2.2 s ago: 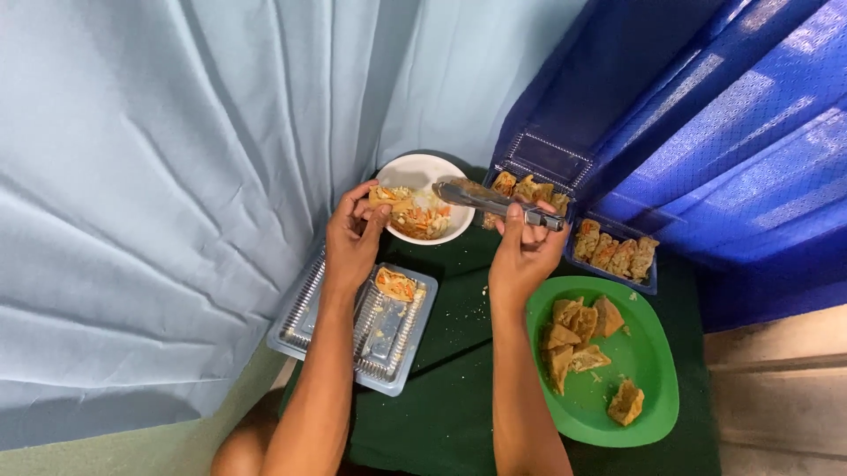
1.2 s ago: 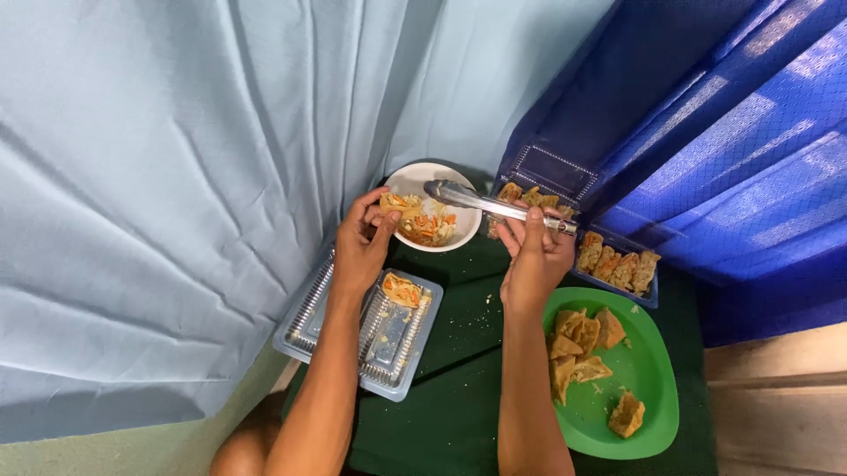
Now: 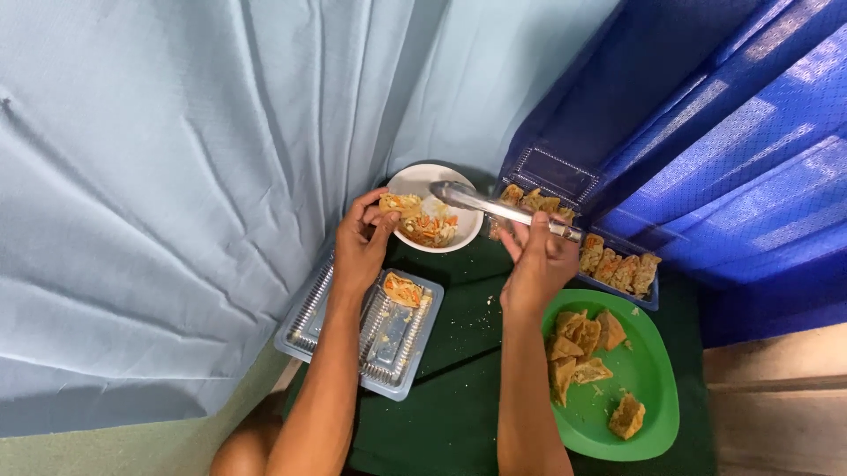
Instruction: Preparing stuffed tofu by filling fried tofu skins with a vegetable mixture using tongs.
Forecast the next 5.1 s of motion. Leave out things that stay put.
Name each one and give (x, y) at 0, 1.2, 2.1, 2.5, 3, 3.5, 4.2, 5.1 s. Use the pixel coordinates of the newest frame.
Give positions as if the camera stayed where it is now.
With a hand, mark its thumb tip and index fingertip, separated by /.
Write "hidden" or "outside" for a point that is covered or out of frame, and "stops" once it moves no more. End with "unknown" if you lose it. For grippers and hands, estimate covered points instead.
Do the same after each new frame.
metal tongs: (504, 210) (486, 208) (569, 224) (632, 240) (659, 269) (663, 267) (644, 270) (606, 242)
stuffed fried tofu pouch: (401, 205) (402, 207) (429, 207) (503, 227) (538, 238) (541, 242) (538, 250) (494, 241)
left hand: (395, 214)/(388, 191) (402, 217)/(395, 194) (425, 218)/(418, 192) (501, 239)/(490, 210) (538, 248)/(525, 224) (542, 254)/(526, 229) (539, 262)/(522, 236) (495, 253)/(475, 229)
right hand: (545, 207)/(552, 212) (532, 214)/(541, 211) (621, 244)/(614, 249) (685, 258)/(676, 264) (715, 287)/(709, 290) (718, 288)/(712, 291) (700, 285)/(693, 289) (657, 245)/(657, 250)

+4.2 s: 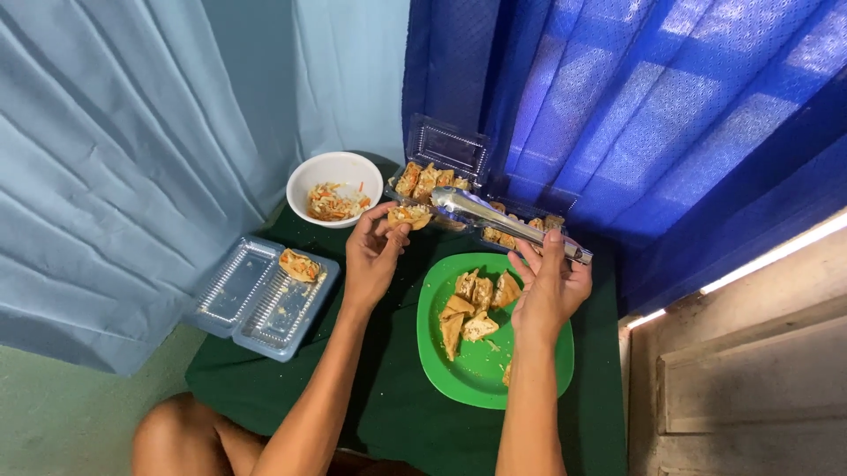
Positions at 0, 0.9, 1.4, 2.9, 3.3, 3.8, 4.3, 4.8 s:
metal tongs: (511, 226) (462, 200) (445, 200) (365, 179) (375, 186) (366, 181) (369, 193) (375, 182)
stuffed fried tofu pouch: (410, 216) (365, 210) (348, 208) (293, 186) (301, 188) stops
left hand: (409, 226)/(397, 205) (363, 219)/(350, 202) (347, 218)/(334, 197) (291, 195)/(282, 178) (297, 196)/(289, 181) (303, 200)/(297, 184) stops
right hand: (557, 233)/(560, 240) (500, 197)/(512, 204) (487, 196)/(494, 208) (374, 172)/(395, 172) (392, 179)/(409, 181) (395, 172)/(412, 174) (380, 186)/(405, 182) (388, 181)/(407, 177)

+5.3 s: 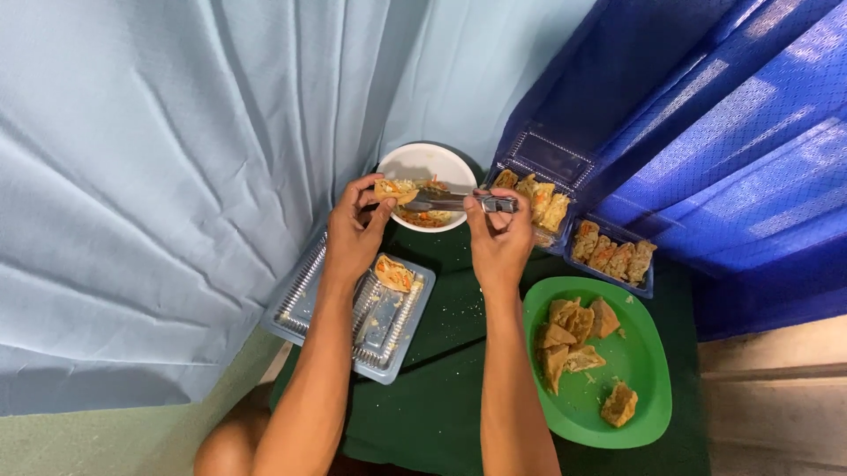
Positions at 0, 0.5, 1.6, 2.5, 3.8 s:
metal tongs: (458, 202) (457, 205) (488, 193) (484, 204) (468, 201)
right hand: (471, 199)/(495, 193) (463, 201)/(486, 195) (533, 194)/(548, 192) (534, 208)/(532, 220) (481, 197)/(507, 197)

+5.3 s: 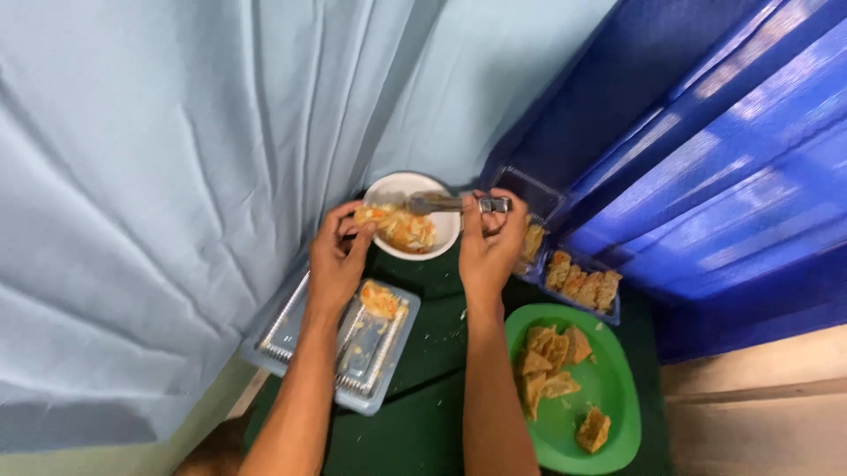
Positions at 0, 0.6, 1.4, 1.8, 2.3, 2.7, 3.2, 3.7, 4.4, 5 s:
metal tongs: (458, 204) (473, 200) (484, 196) (472, 197) (459, 206) (495, 199) (466, 209) (453, 225) (483, 228) (472, 234)
left hand: (372, 227)/(363, 206) (376, 223)/(365, 204) (375, 225)/(366, 203) (375, 224)/(366, 203) (374, 225)/(365, 204) (377, 226)/(368, 204) (382, 230)/(372, 210) (385, 236)/(381, 214) (381, 232)/(376, 210) (379, 231)/(369, 210)
right hand: (472, 199)/(494, 192) (486, 191)/(504, 186) (505, 190)/(529, 182) (486, 192)/(510, 184) (471, 199)/(492, 192) (536, 193)/(555, 188) (510, 204)/(526, 199) (500, 225)/(503, 232) (526, 236)/(532, 240) (487, 233)/(509, 229)

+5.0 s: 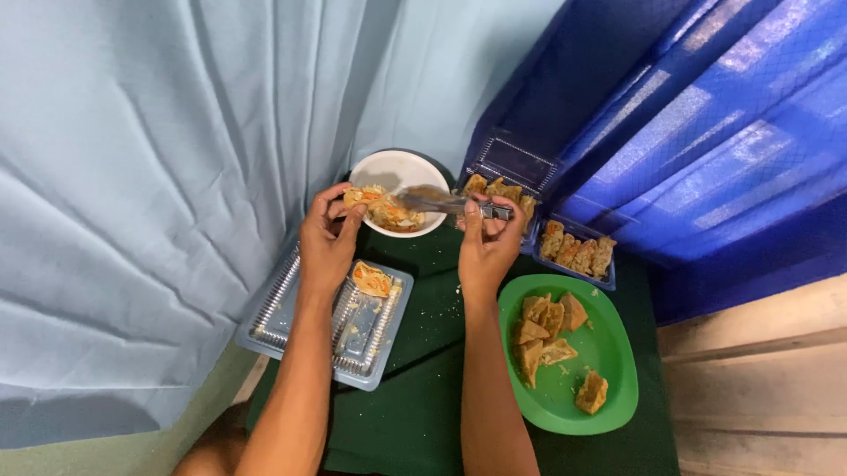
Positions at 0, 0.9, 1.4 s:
metal tongs: (455, 205) (447, 214) (429, 219)
right hand: (470, 202)/(492, 197) (455, 215)/(470, 204) (424, 239)/(446, 219)

